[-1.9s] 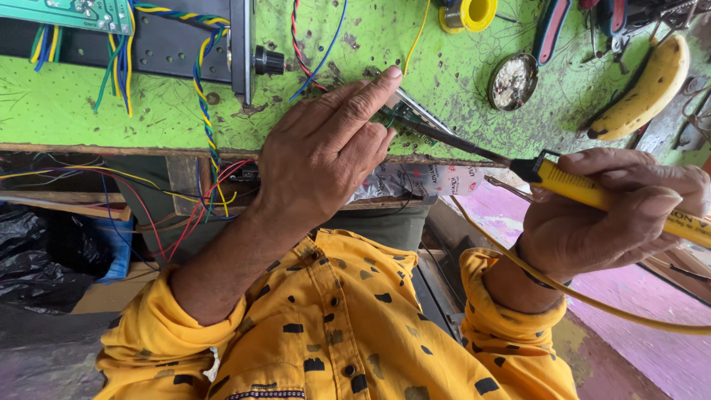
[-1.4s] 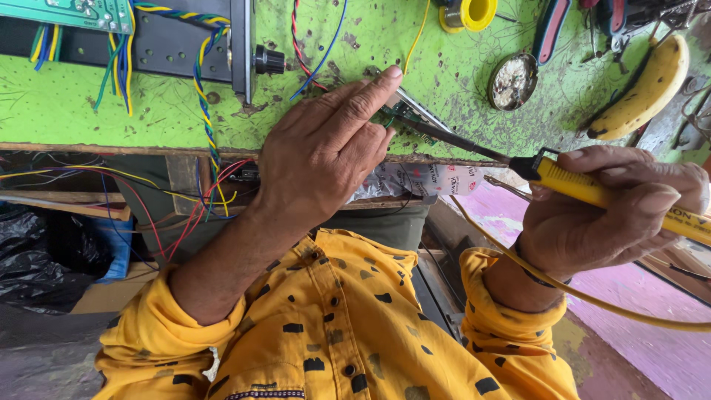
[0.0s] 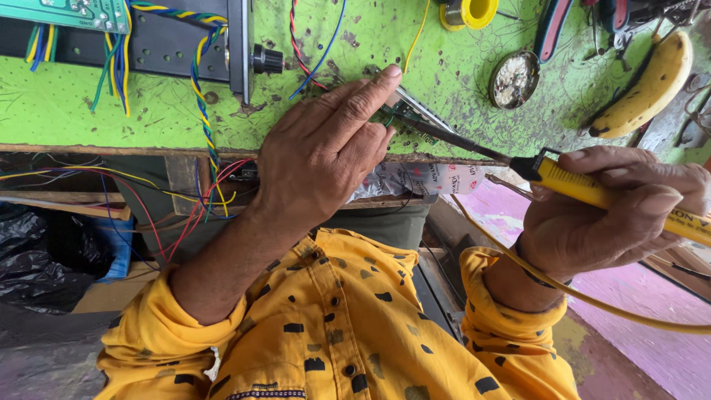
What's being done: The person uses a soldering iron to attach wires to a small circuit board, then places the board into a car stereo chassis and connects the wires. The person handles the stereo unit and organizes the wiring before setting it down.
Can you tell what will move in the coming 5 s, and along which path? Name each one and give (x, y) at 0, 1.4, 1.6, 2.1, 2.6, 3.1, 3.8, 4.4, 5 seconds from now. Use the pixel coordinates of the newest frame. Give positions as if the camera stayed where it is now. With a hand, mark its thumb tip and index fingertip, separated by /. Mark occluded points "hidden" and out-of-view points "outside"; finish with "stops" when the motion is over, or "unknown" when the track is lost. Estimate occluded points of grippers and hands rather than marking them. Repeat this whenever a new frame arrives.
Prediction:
yellow soldering iron: (567, 182) (576, 185) (576, 187) (685, 261) (587, 255) (524, 123) (471, 80) (465, 84) (458, 91)
small green circuit board: (411, 114) (411, 114) (410, 114) (413, 115) (413, 114) (403, 111) (379, 79) (377, 86) (371, 69)
short green wire: (391, 121) (391, 120) (390, 121) (390, 120) (391, 122) (379, 146) (363, 176) (359, 169) (359, 169)
left hand: (382, 133)/(367, 135) (388, 133)/(371, 133) (385, 133)/(370, 134) (383, 132)/(367, 137) (382, 129)/(365, 136) (376, 123)/(363, 118) (303, 180)/(286, 176) (274, 185)/(262, 190) (270, 83)/(244, 47)
right hand: (676, 202)/(627, 182) (684, 210)/(627, 184) (687, 215)/(630, 185) (669, 323)/(701, 292) (648, 311)/(660, 262) (405, 141)/(436, 117) (379, 103)/(407, 78) (378, 105)/(403, 82) (371, 90)/(401, 76)

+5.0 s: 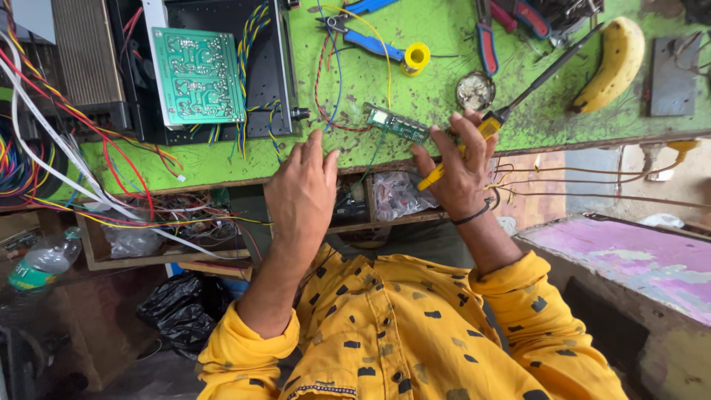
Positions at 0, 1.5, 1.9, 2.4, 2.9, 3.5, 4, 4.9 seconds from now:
yellow soldering iron: (487, 129) (461, 223) (480, 222) (564, 81) (644, 159) (674, 164) (603, 151) (597, 139)
small green circuit board: (399, 126) (408, 124) (408, 124) (408, 124) (408, 124) (414, 135) stops
short blue wire: (340, 80) (433, 190) (412, 214) (379, 210) (393, 175) hidden hidden hidden
left hand: (335, 153)/(318, 136) (412, 202)/(425, 183) (413, 201)/(421, 192) (393, 213)/(392, 200) (406, 180)/(391, 186) (411, 161)/(396, 172) (407, 166)/(394, 174) (410, 167)/(397, 175)
right hand: (415, 148)/(434, 130) (413, 249)/(412, 241) (433, 231)/(439, 223) (474, 121)/(522, 80) (600, 157)/(604, 148) outside (674, 152)/(643, 151) (659, 139)/(629, 136)

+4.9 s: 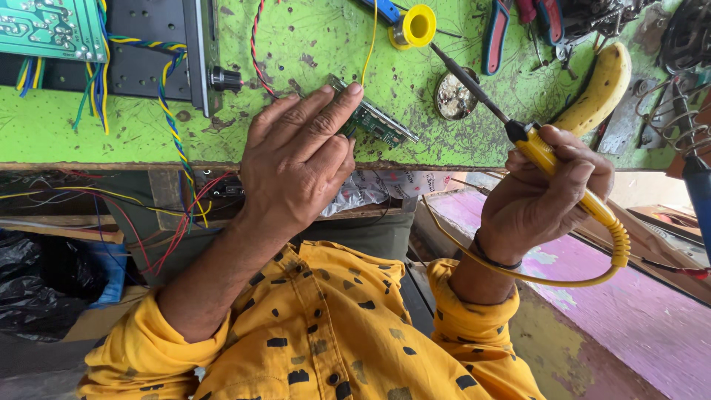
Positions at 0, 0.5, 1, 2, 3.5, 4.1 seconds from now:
yellow soldering iron: (539, 152) (539, 153) (538, 225) (518, 198) (518, 199) (532, 205)
small green circuit board: (372, 117) (372, 117) (380, 117) (384, 118) stops
right hand: (592, 170)/(565, 156) (593, 170)/(566, 156) (613, 244)/(588, 219) (585, 214)/(563, 198) (583, 216)/(562, 198) (605, 221)/(578, 205)

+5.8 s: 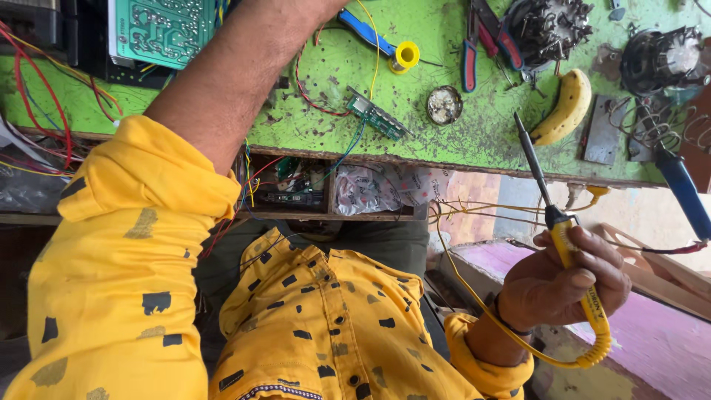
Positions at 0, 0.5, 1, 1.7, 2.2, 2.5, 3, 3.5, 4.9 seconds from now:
yellow soldering iron: (564, 239) (557, 235) (557, 230) (505, 217) (487, 194) (481, 191) (460, 219) (507, 117) (450, 195)
round flux tin: (443, 106) (443, 106) (443, 106) (443, 106) (443, 106) (443, 106) (443, 106) (443, 106) (375, 204)
short yellow wire: (377, 47) (377, 47) (375, 104) (373, 213) (356, 189) (359, 191) (371, 259) (320, 193) (330, 231)
right hand: (592, 280)/(594, 254) (586, 272)/(583, 249) (583, 269)/(575, 242) (456, 224)/(480, 212) (414, 217)/(445, 195) (418, 223)/(435, 208) (393, 261)/(407, 247) (422, 130)/(472, 109) (367, 230)/(404, 198)

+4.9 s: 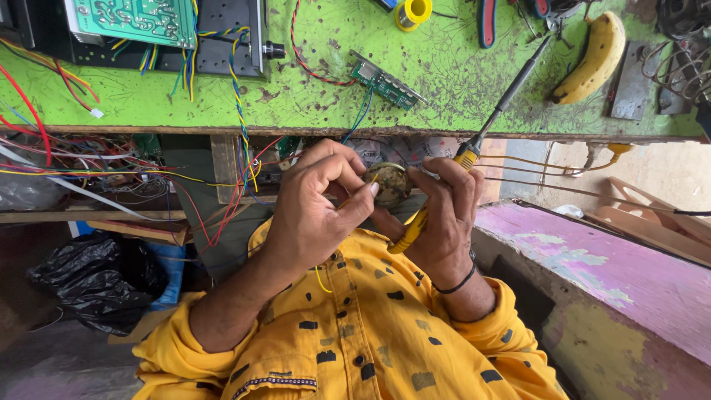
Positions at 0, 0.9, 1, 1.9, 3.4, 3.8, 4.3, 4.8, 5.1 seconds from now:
yellow soldering iron: (462, 164) (463, 166) (463, 166) (457, 168) (690, 171) (645, 134) (590, 56) (563, 49) (557, 45)
small green circuit board: (386, 84) (386, 84) (386, 84) (386, 84) (379, 87) (394, 92) (400, 93) (408, 95) (407, 94)
round flux tin: (388, 183) (385, 184) (385, 184) (383, 185) (481, 93) stops
short yellow wire: (339, 211) (346, 205) (345, 205) (345, 205) (324, 179) (353, 133) (393, 109) (400, 107) hidden
left hand: (373, 191)/(358, 195) (366, 191)/(349, 195) (366, 188)/(350, 193) (365, 184)/(347, 190) (359, 114)/(347, 114) (374, 116)/(362, 118) (388, 126)/(377, 127) (397, 117)/(398, 80) (397, 116)/(397, 71)
right hand: (375, 206)/(414, 171) (372, 206)/(415, 179) (371, 204)/(414, 180) (369, 208)/(411, 181) (694, 219)/(707, 198) outside/(692, 127) (674, 3)/(644, 16) outside/(618, 3) outside/(609, 1)

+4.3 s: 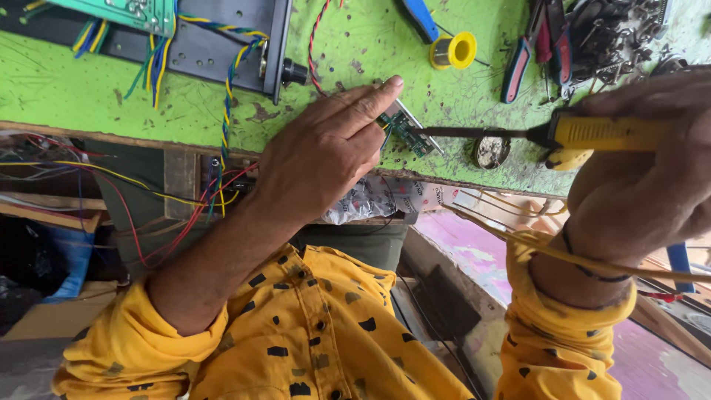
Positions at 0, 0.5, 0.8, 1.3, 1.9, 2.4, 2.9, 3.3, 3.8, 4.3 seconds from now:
yellow soldering iron: (594, 133) (572, 118) (568, 113) (563, 115) (560, 104) (555, 72) (610, 96) (685, 154) (617, 137) (614, 135)
left hand: (374, 144)/(363, 143) (387, 139)/(395, 99) (388, 137)/(398, 90) (387, 134)/(400, 83) (388, 135)/(401, 85) (389, 134)/(401, 84) (388, 136)/(401, 84) (385, 138)/(395, 98) (378, 142)/(374, 128) (380, 142)/(374, 130)
right hand: (690, 114)/(650, 109) (670, 91)/(632, 90) (662, 85)/(625, 84) (656, 88)/(616, 86) (646, 74)/(605, 75) (634, 47)/(598, 54) (655, 96)/(617, 90) outside/(690, 150) (702, 157)/(645, 135) (702, 156)/(643, 132)

